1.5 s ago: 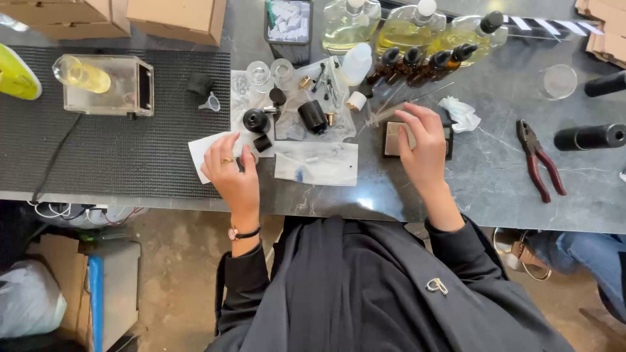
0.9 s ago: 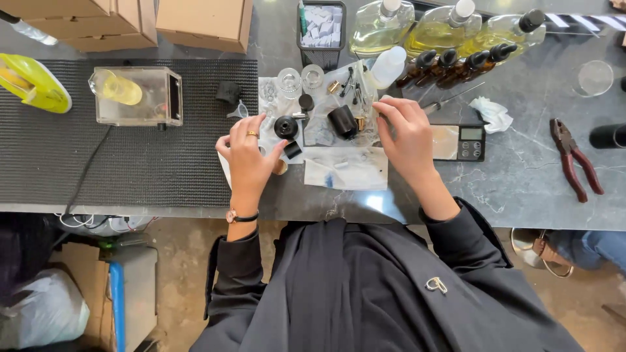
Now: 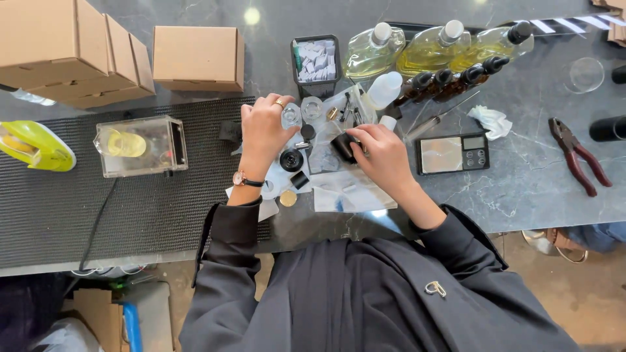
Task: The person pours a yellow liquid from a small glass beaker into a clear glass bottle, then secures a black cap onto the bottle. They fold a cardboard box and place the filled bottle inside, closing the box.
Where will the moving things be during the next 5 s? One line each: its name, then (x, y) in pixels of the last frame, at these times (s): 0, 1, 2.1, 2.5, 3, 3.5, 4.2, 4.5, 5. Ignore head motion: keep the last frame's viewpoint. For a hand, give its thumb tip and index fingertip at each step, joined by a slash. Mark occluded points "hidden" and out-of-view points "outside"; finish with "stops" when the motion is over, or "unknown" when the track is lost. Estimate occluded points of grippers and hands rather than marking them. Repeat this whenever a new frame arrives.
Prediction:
small clear glass bottle: (290, 116) (415, 160) (512, 164) (525, 167) (503, 166) (476, 173) (456, 182) (447, 189) (448, 197)
crumpled white tissue: (490, 121) (491, 121) (530, 150) (514, 156) (504, 155) (499, 166) (493, 154) (512, 125) (503, 127)
left hand: (295, 132)/(292, 103) (418, 175)/(401, 151) (523, 182)/(516, 148) (522, 181)/(531, 154) (511, 173)/(506, 151) (494, 182)/(473, 159) (486, 188)/(449, 171) (474, 194)/(438, 180) (472, 200)/(443, 188)
right hand: (354, 142)/(349, 132) (505, 137)/(500, 123) (545, 162)/(543, 155) (530, 162)/(524, 154) (522, 155)/(517, 147) (516, 167)/(520, 159) (505, 163)/(508, 159) (524, 134)/(527, 130) (507, 165)/(509, 153)

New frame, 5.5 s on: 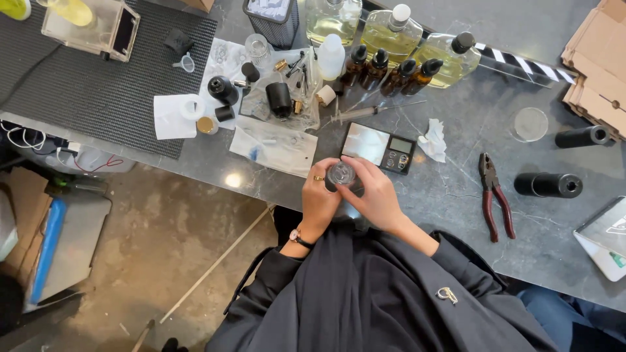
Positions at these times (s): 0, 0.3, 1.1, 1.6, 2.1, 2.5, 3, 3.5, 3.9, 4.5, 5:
gold spray pump: (280, 66) (280, 66) (280, 66) (280, 66) (312, 89) (342, 111) (385, 142) (423, 186) stops
white and gold cap: (326, 95) (326, 95) (326, 95) (326, 95) (326, 95) (326, 95) (326, 95) (326, 95) (326, 95) (325, 97) (372, 164)
left hand: (349, 179)/(335, 164) (346, 181)/(334, 166) (313, 175)/(305, 134) (276, 140)/(277, 105) (277, 135)/(286, 105) (273, 142)/(281, 107) (284, 144)/(285, 109) (297, 120)/(291, 96) (317, 117)/(310, 95) (323, 108)/(324, 86) (362, 168)/(378, 152)
right hand: (337, 183)/(341, 157) (337, 185)/(341, 162) (347, 145)/(349, 122) (313, 88)/(313, 86) (286, 69)/(281, 66) (293, 66)/(294, 65) (387, 150)/(387, 138) (420, 192)/(425, 185) (418, 193)/(426, 181) (423, 188)/(431, 175) (393, 183)/(402, 168)

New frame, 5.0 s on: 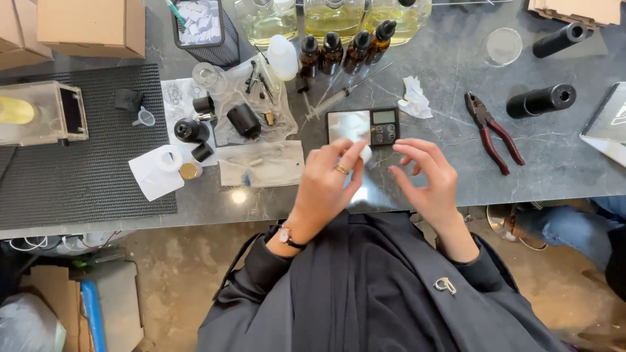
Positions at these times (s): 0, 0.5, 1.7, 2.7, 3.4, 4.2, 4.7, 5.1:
white and gold cap: (364, 154) (400, 154) (419, 133) (426, 133) stops
left hand: (356, 161)/(366, 141) (391, 164)/(403, 145) (394, 178)/(391, 183) (254, 201)/(245, 193) (89, 186)/(47, 170) (31, 174)/(1, 160) (8, 155)/(6, 150) outside
right hand: (391, 164)/(395, 147) (389, 164)/(402, 141) (411, 142)/(417, 123) (343, 162)/(339, 145) (182, 184)/(173, 169) (100, 173)/(81, 162) (70, 154)/(72, 145) (74, 144)/(80, 143)

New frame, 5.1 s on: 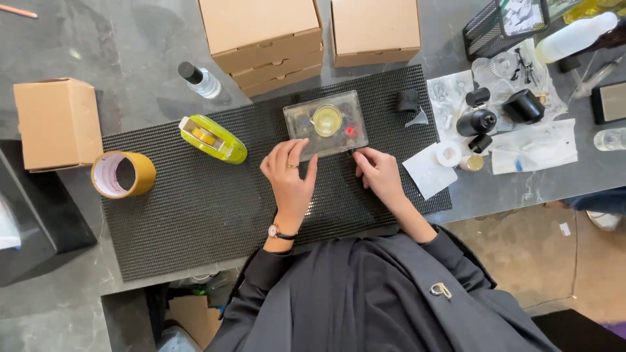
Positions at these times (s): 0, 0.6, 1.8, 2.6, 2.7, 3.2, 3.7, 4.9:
small clear glass bottle: (610, 140) (610, 140) (610, 140) (610, 140) hidden hidden hidden outside
small glass beaker: (327, 120) (327, 120) (330, 121) (596, 124) outside outside outside outside
left hand: (317, 154)/(308, 141) (341, 135)/(314, 108) (344, 138)/(321, 116) (600, 141)/(591, 115) outside outside outside outside
right hand: (357, 154)/(351, 153) (354, 157)/(355, 156) (413, 186)/(412, 179) outside outside outside outside outside

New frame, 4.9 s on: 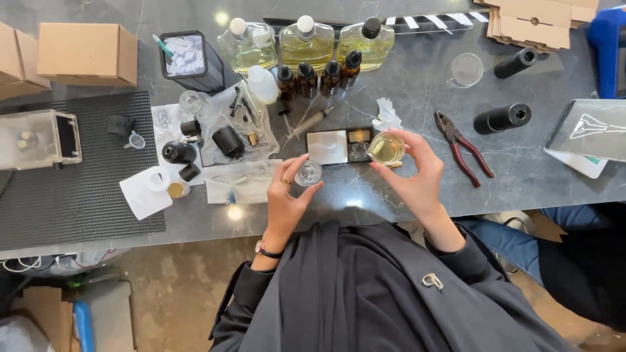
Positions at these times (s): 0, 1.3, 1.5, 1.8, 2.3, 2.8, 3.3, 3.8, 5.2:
small clear glass bottle: (308, 173) (328, 161) stops
small glass beaker: (387, 149) (363, 150) (362, 151) (360, 152) stops
left hand: (322, 183)/(307, 155) (337, 167)/(327, 144) (337, 168)/(327, 144) (335, 169)/(326, 146) stops
right hand: (371, 161)/(392, 130) (360, 157)/(363, 133) (361, 157)/(360, 134) (362, 157)/(359, 135) (363, 158)/(355, 135) (366, 158)/(355, 137) stops

